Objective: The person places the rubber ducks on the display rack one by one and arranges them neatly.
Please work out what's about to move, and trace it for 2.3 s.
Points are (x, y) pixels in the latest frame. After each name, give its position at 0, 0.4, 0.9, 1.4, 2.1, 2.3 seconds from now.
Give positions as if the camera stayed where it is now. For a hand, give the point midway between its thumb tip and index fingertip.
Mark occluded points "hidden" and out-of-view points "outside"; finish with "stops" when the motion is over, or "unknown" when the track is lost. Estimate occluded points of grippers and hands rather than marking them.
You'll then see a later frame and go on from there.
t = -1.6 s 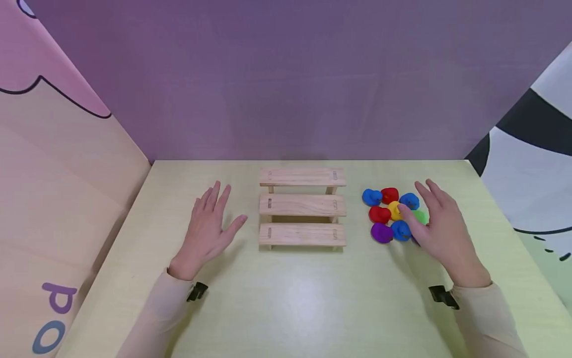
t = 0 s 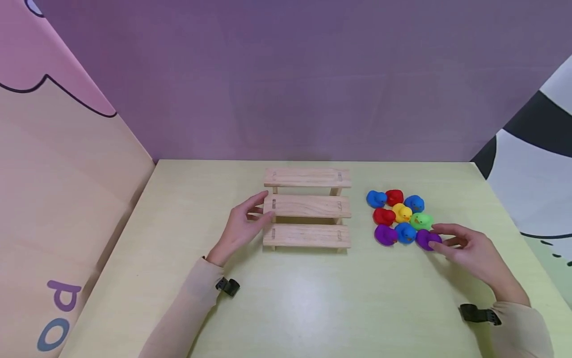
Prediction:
purple rubber duck: (428, 240) (428, 240) (432, 238) (425, 218) (399, 204) (392, 201)
right hand: (435, 234) (436, 235) (440, 234) (438, 214) (411, 200) (403, 198)

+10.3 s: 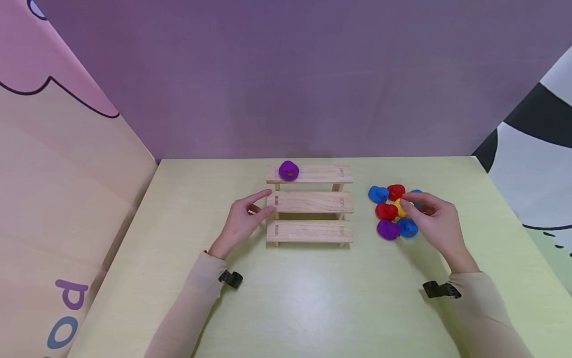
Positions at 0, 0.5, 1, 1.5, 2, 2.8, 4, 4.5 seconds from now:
green rubber duck: hidden (422, 216) (422, 216) (422, 215) (422, 215) (426, 212) (400, 193) (384, 185)
right hand: (409, 199) (431, 206) (434, 209) (429, 210) (430, 209) (435, 207) (415, 189) (399, 182)

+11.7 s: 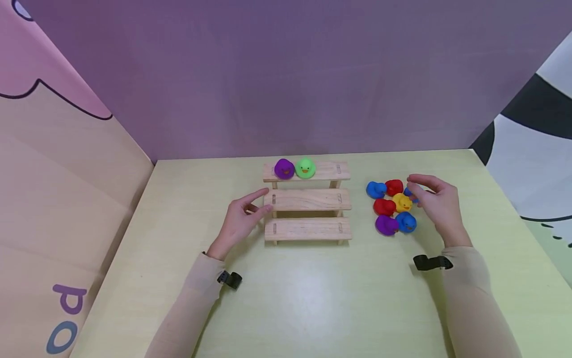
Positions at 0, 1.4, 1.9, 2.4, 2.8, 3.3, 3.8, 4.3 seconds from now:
blue rubber duck: (411, 194) (414, 193) (416, 192) (419, 188) (415, 186) (411, 184) (400, 182) (390, 180)
right hand: (416, 179) (423, 187) (426, 187) (429, 183) (426, 180) (422, 177) (414, 176) (405, 174)

